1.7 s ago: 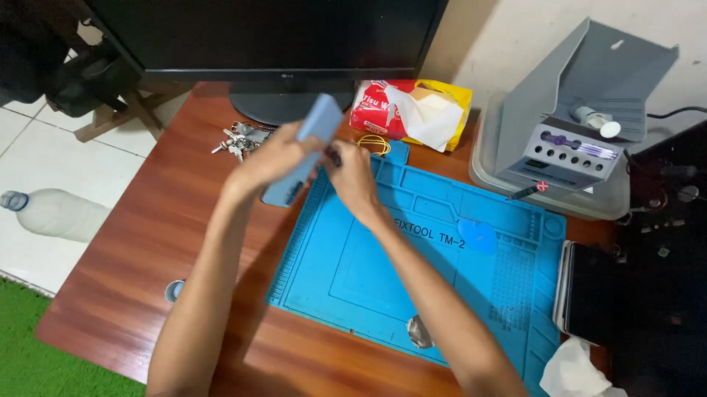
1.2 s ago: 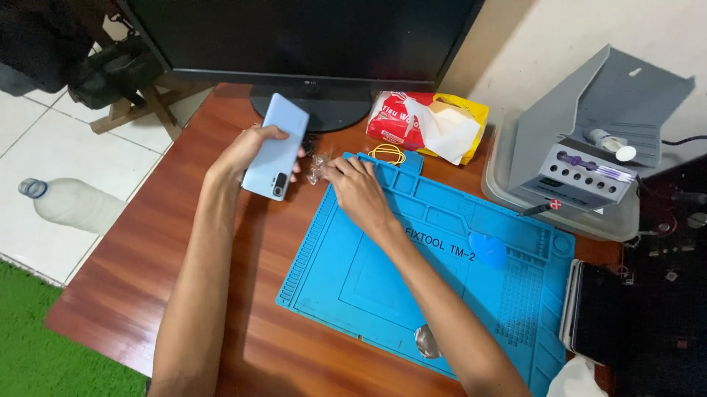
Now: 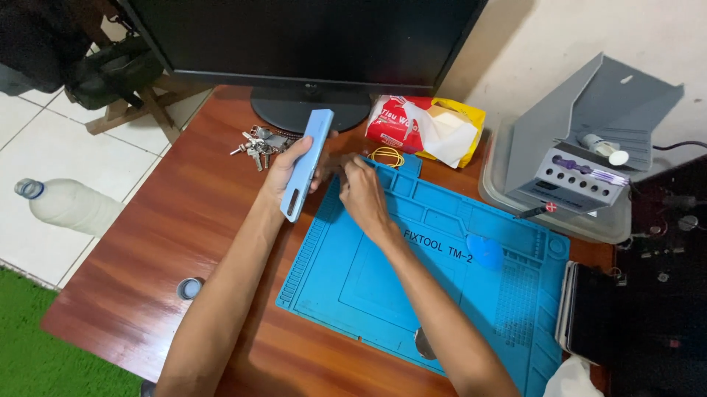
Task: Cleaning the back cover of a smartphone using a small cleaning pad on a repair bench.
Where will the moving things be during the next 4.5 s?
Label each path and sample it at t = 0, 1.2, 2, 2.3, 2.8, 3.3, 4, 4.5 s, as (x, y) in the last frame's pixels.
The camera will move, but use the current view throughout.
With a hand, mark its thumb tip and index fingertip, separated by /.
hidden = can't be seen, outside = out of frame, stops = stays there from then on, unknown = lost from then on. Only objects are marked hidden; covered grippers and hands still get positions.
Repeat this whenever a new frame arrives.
light blue smartphone: (307, 164) (262, 149) (297, 158) (350, 175) (378, 177) (389, 177) (390, 179) (390, 184)
left hand: (309, 134)/(318, 153) (274, 130)/(276, 134) (308, 138)/(311, 133) (362, 155)/(368, 143) (398, 159)/(393, 153) (415, 168)/(401, 158) (414, 162)/(401, 157) (413, 177)/(403, 162)
right hand: (342, 170)/(342, 178) (325, 173)/(325, 172) (339, 176)/(330, 174) (378, 185)/(372, 178) (399, 193)/(396, 183) (412, 192)/(411, 190) (418, 194)/(417, 196) (430, 190)/(422, 195)

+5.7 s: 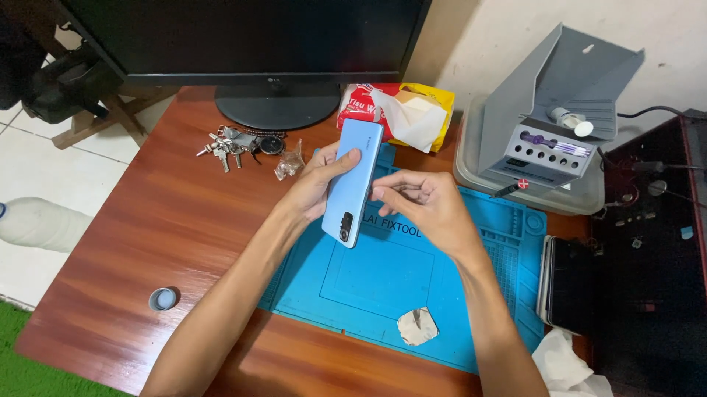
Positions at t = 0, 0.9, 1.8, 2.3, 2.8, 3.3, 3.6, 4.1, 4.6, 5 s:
light blue smartphone: (352, 182) (345, 164) (346, 166) (351, 168) (350, 177) (281, 131) (252, 119) (274, 129) stops
left hand: (361, 148)/(370, 148) (353, 137)/(349, 137) (356, 136)/(352, 139) (367, 143)/(358, 143) (361, 143)/(362, 150) (279, 100)/(284, 113) (245, 86)/(255, 102) (273, 94)/(279, 111) stops
right hand: (374, 191)/(369, 189) (366, 179)/(366, 174) (377, 170)/(366, 173) (380, 176)/(379, 180) (396, 166)/(388, 166) (355, 178)/(354, 178) (303, 162)/(313, 167) (300, 159)/(299, 166) (300, 159)/(302, 165) (303, 154)/(302, 163)

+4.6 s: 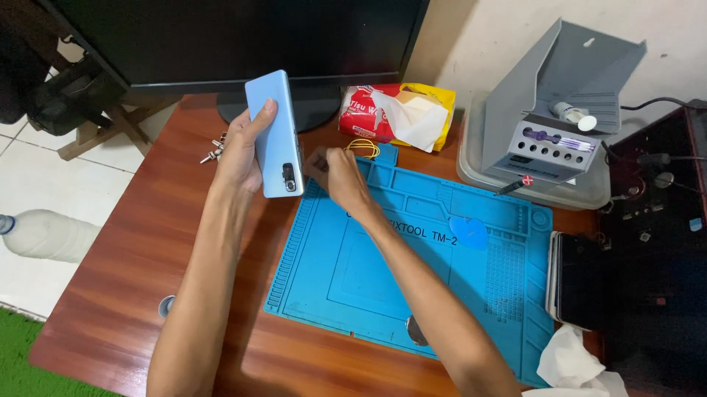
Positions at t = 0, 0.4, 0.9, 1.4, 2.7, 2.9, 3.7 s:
light blue smartphone: (275, 135) (279, 136) (278, 136) (278, 136) (303, 155) (308, 160) (433, 227)
left hand: (274, 100)/(279, 115) (279, 103)/(284, 116) (280, 102)/(283, 115) (280, 101)/(283, 115) (313, 122)/(315, 132) (323, 125)/(324, 137) (440, 214)/(433, 203)
right hand: (304, 163)/(306, 169) (307, 158)/(306, 166) (310, 164)/(316, 174) (303, 160)/(306, 170) (313, 159)/(312, 181) (320, 163)/(327, 184) (407, 262)/(451, 206)

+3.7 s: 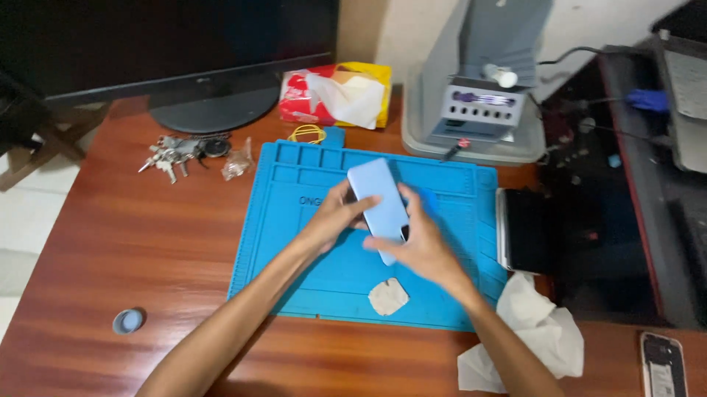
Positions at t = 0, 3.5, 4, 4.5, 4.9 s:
light blue smartphone: (380, 207) (381, 230) stops
right hand: (359, 245)/(396, 185) (393, 261)/(398, 214) (393, 261)/(399, 212) (393, 260)/(401, 212) (391, 263)/(397, 219)

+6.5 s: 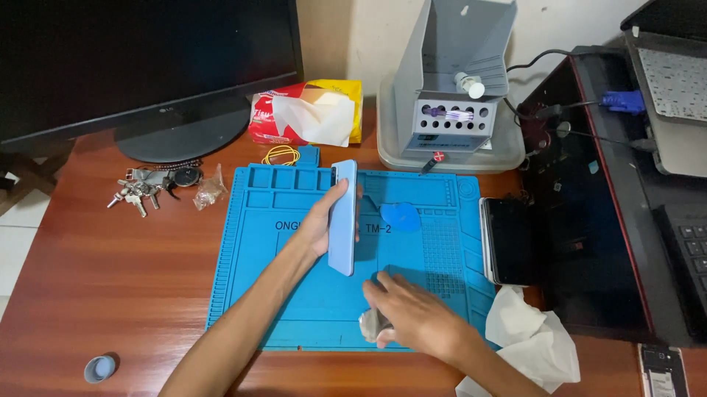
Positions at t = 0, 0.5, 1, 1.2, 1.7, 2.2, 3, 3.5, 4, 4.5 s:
light blue smartphone: (344, 217) (349, 218) (354, 223) (356, 227) (363, 230) (368, 229) (371, 229) (367, 230) stops
small silvery cleaning pad: (374, 324) (403, 204) (408, 195) (407, 202) (424, 198) (428, 194) (428, 198) (421, 190) (415, 195) (418, 195)
left hand: (345, 182)/(363, 196) (357, 183)/(369, 197) (342, 171)/(383, 185) (337, 163)/(391, 195) (341, 175)/(399, 187) (347, 179)/(403, 184) (349, 182)/(404, 185) (344, 175)/(403, 183) (375, 192)/(392, 184) (394, 212)/(395, 200)
right hand: (382, 347)/(375, 315) (386, 211)/(400, 217) (399, 203)/(401, 196) (400, 208)/(404, 203) (407, 200)/(410, 192) (409, 199)/(411, 189) (411, 200)/(413, 194) (404, 197)/(402, 188) (397, 202)/(396, 196) (401, 200)/(400, 194)

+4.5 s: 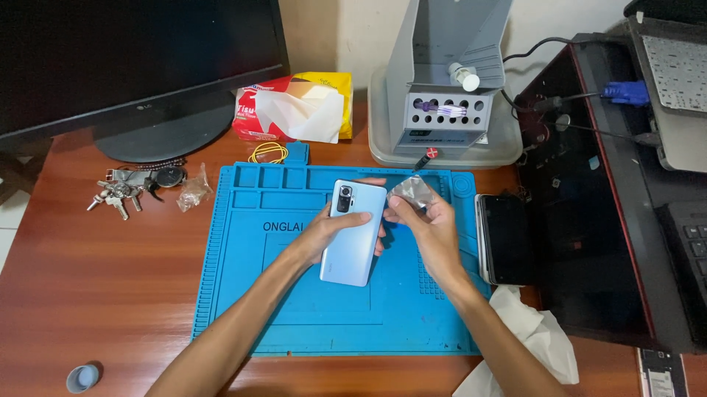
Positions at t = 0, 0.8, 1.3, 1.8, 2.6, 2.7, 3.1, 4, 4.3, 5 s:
small silvery cleaning pad: (411, 194) (411, 195) (415, 192) (414, 192) (426, 189) (423, 187) (423, 190) (422, 187) (413, 191) (404, 202)
left hand: (383, 215)/(385, 200) (387, 211)/(380, 194) (383, 217)/(382, 200) (392, 219)/(384, 201) (387, 219)/(399, 187) (387, 219)/(398, 191) (391, 222)/(400, 196) (385, 215)/(395, 185) (399, 218)/(382, 199) (399, 211)/(379, 194)
right hand: (393, 200)/(392, 193) (401, 198)/(408, 185) (400, 196)/(397, 190) (399, 196)/(399, 185) (408, 191)/(408, 189) (408, 191)/(406, 188) (407, 193)/(406, 191) (409, 191)/(409, 194) (398, 195)/(397, 190) (389, 204)/(389, 194)

